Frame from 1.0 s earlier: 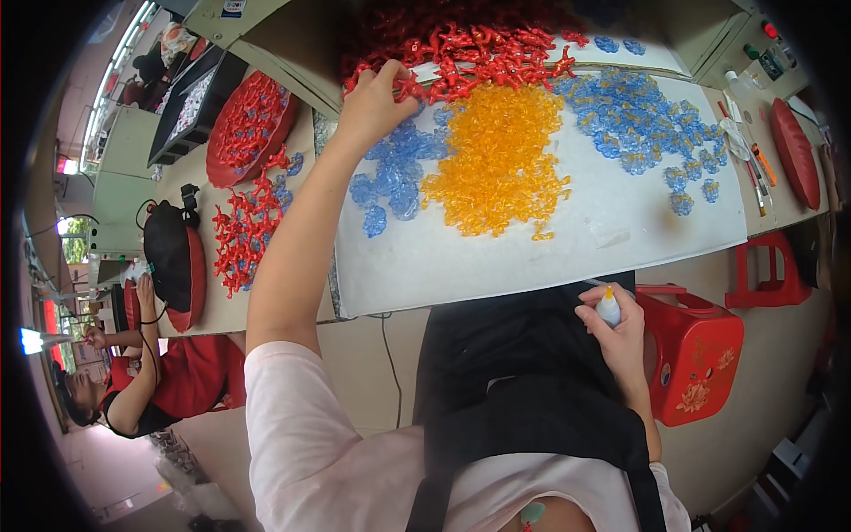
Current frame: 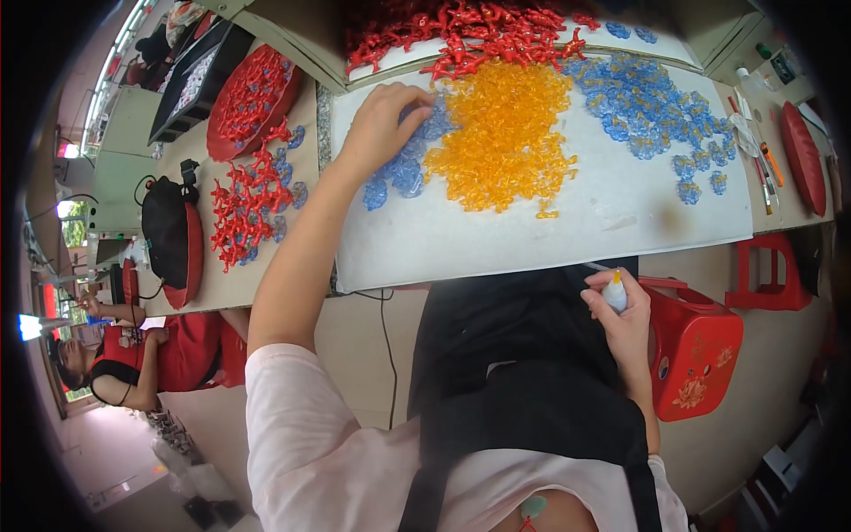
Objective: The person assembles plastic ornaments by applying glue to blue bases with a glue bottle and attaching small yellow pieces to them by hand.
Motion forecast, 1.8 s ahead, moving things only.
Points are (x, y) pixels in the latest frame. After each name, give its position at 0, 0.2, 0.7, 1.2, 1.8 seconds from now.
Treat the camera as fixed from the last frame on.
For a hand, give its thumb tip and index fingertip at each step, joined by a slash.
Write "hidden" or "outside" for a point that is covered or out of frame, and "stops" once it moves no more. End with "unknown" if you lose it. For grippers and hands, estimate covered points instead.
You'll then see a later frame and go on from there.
white glue bottle with yellow nozzle: (614, 294) (604, 295) (605, 300) (594, 277) (607, 272)
translucent blue flower-shaped base: hidden hidden (410, 111) (507, 227) (505, 240)
left hand: (426, 112)/(428, 98) (408, 109)/(409, 97) (431, 126)/(422, 95) (499, 240)/(499, 209) (493, 260)/(494, 220)
right hand: (584, 295)/(590, 286) (576, 298)/(582, 289) (573, 301)/(579, 292) (556, 280)/(564, 269) (580, 279)/(594, 250)

